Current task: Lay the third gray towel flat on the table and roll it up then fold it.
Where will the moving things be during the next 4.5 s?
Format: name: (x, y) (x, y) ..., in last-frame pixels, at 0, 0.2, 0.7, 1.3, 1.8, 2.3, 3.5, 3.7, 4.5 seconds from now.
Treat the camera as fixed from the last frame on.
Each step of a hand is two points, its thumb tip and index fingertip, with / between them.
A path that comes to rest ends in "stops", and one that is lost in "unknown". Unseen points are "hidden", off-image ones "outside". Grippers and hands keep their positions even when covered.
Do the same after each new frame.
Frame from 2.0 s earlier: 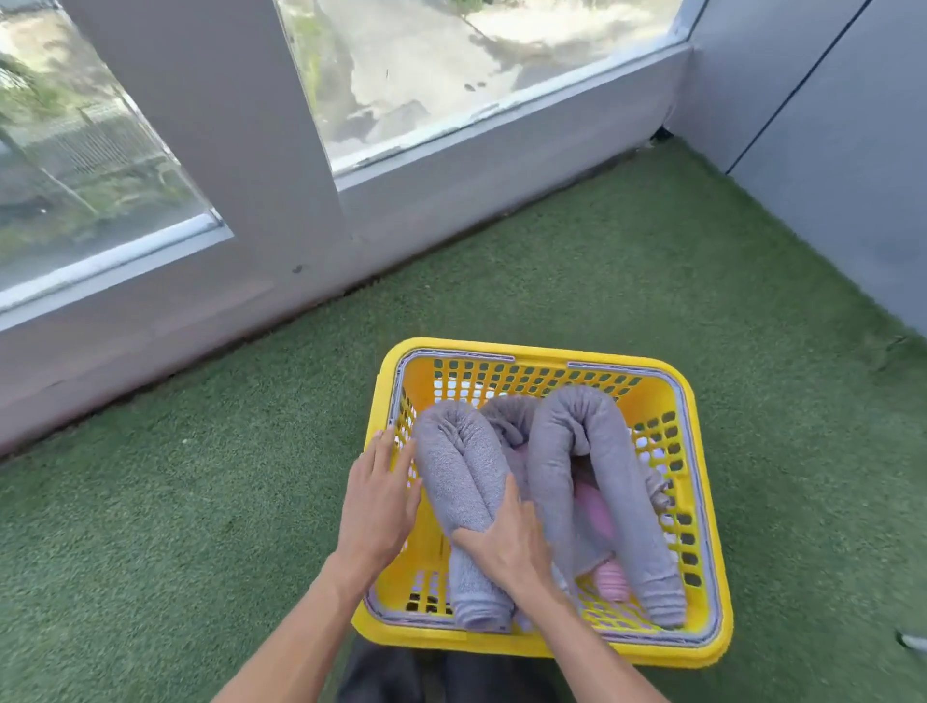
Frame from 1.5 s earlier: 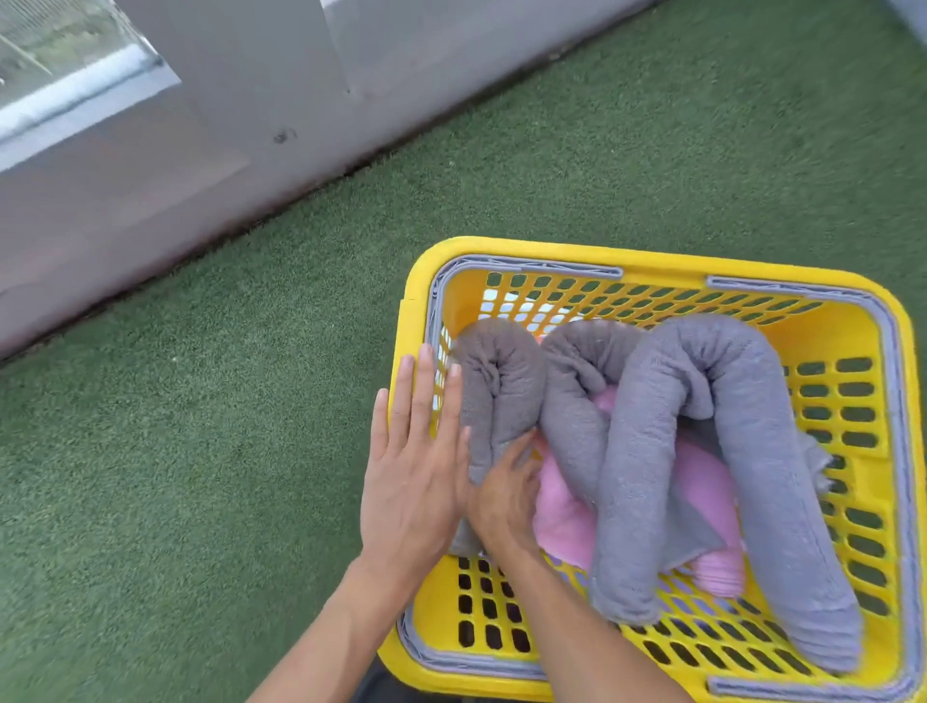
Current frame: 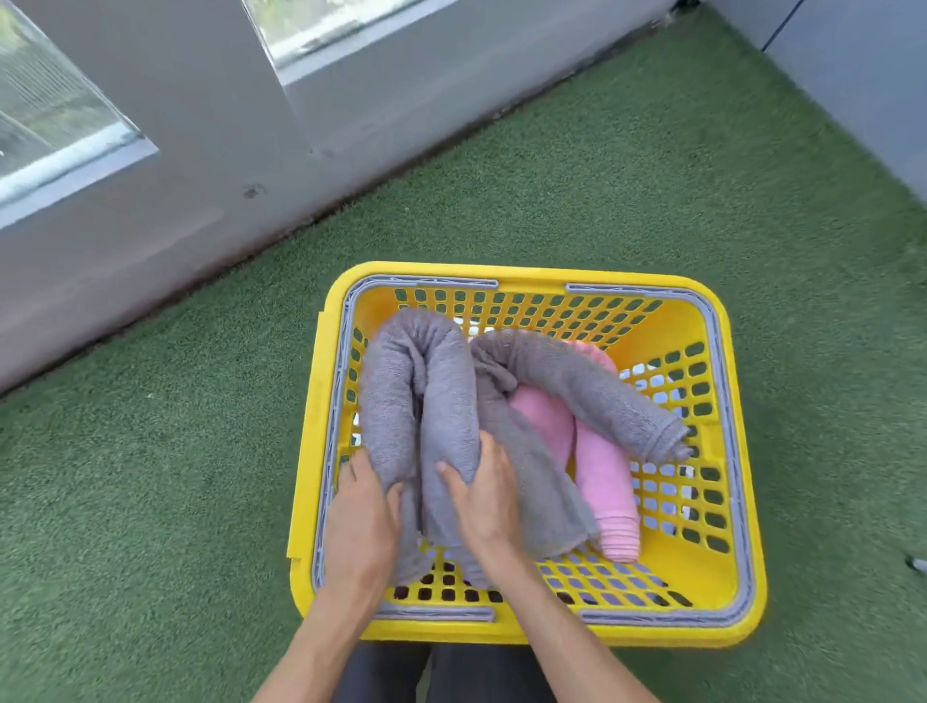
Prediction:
rolled gray towel: (558, 413) (558, 413) (545, 413) (547, 435) (422, 423) (425, 433) stops
rolled pink towel: (591, 457) (591, 457) (591, 457) (591, 457) (591, 457) (591, 457) (549, 425) (549, 423) (590, 442)
left hand: (403, 484)/(372, 457) (391, 472)/(370, 435) (482, 466)/(462, 478) (550, 464)/(522, 461) (399, 470)/(366, 438) (525, 471)/(522, 449) (553, 449)/(537, 486) (562, 444)/(523, 474) (580, 471)/(544, 458)
right hand: (443, 466)/(469, 438) (435, 465)/(459, 432) (542, 425)/(562, 396) (604, 468)/(614, 442) (445, 496)/(473, 460) (578, 470)/(601, 446) (553, 426)/(567, 377) (545, 427)/(575, 382) (602, 465)/(638, 424)

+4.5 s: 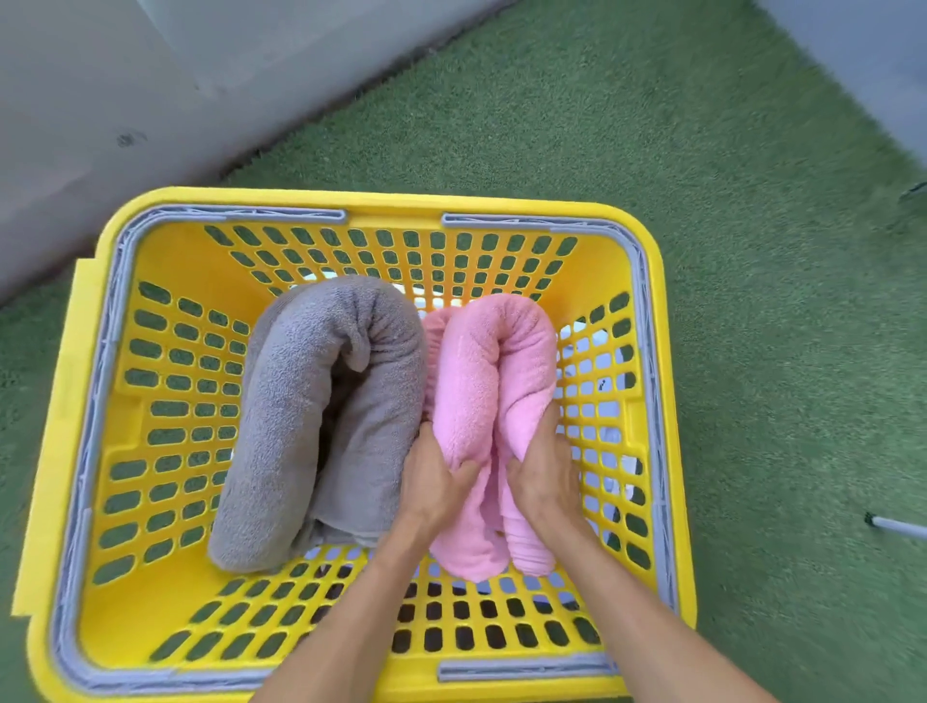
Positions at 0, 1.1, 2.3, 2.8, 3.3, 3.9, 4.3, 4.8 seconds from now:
rolled gray towel: hidden hidden hidden hidden (237, 340) (237, 340) (290, 414) (310, 412)
rolled gray towel: hidden hidden (342, 546) (370, 537) (406, 454) (454, 345) stops
rolled gray towel: (326, 420) (326, 420) (356, 406) (342, 407) (340, 416) (516, 405) (514, 416) (514, 416)
rolled pink towel: (492, 420) (491, 419) (386, 394) stops
left hand: (485, 456)/(447, 441) (454, 452)/(423, 410) (319, 429)/(290, 415) (293, 420)/(254, 414) (291, 425)/(257, 403) (479, 457)/(450, 411) (280, 439)/(272, 437) (293, 446)/(274, 416)
right hand: (516, 446)/(560, 395) (513, 454)/(567, 400) (353, 432)/(405, 409) (302, 431)/(372, 395) (338, 444)/(381, 411) (514, 434)/(594, 397) (307, 442)/(340, 399) (401, 435)/(416, 383)

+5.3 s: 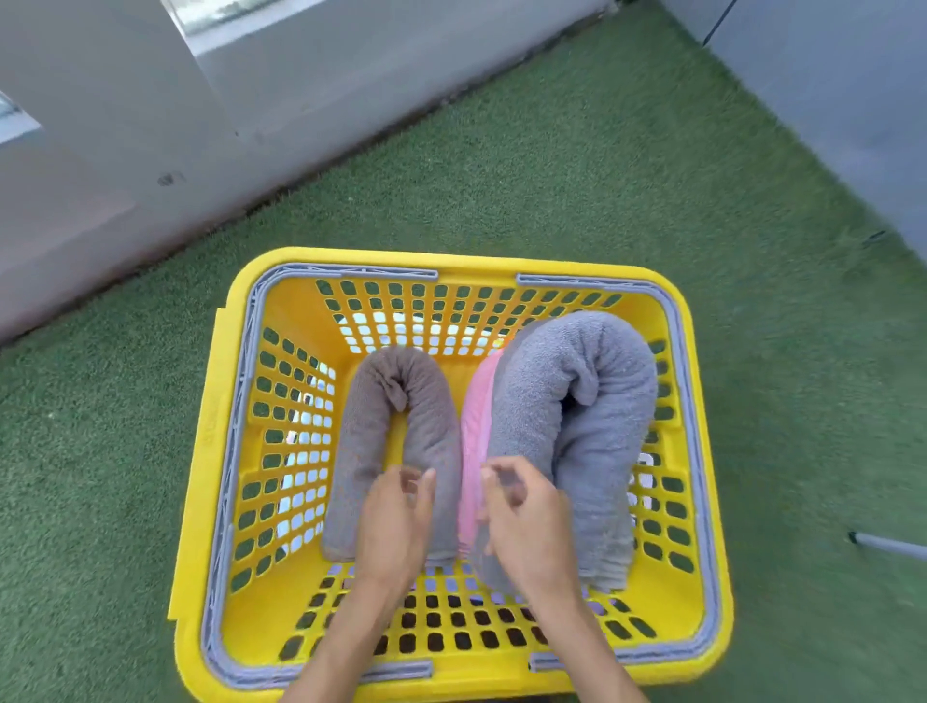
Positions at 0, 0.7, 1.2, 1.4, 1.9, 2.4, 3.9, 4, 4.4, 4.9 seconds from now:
rolled gray towel: (510, 370) (510, 370) (510, 370) (510, 370) (558, 438) (431, 457) (382, 457) stops
rolled gray towel: (572, 442) (499, 443) (396, 449) (390, 453) (390, 453) (390, 453) hidden hidden hidden hidden
rolled pink towel: (477, 442) (477, 442) (477, 442) (477, 442) (477, 442) (477, 442) (477, 442) (543, 445) stops
left hand: (433, 469)/(423, 476) (450, 473)/(425, 446) (349, 482)/(325, 460) (386, 464)/(357, 438) (533, 473)/(495, 448) (395, 448)/(361, 415) (528, 486)/(523, 450) (547, 504)/(523, 457) (510, 480)/(505, 425) (497, 478)/(501, 425)
right hand: (482, 473)/(480, 469) (529, 499)/(551, 480) (446, 478)/(470, 445) (477, 460)/(493, 433) (577, 461)/(629, 417) (470, 462)/(501, 426) (548, 484)/(575, 456) (557, 499)/(586, 460) (572, 500)/(585, 438) (557, 486)/(573, 423)

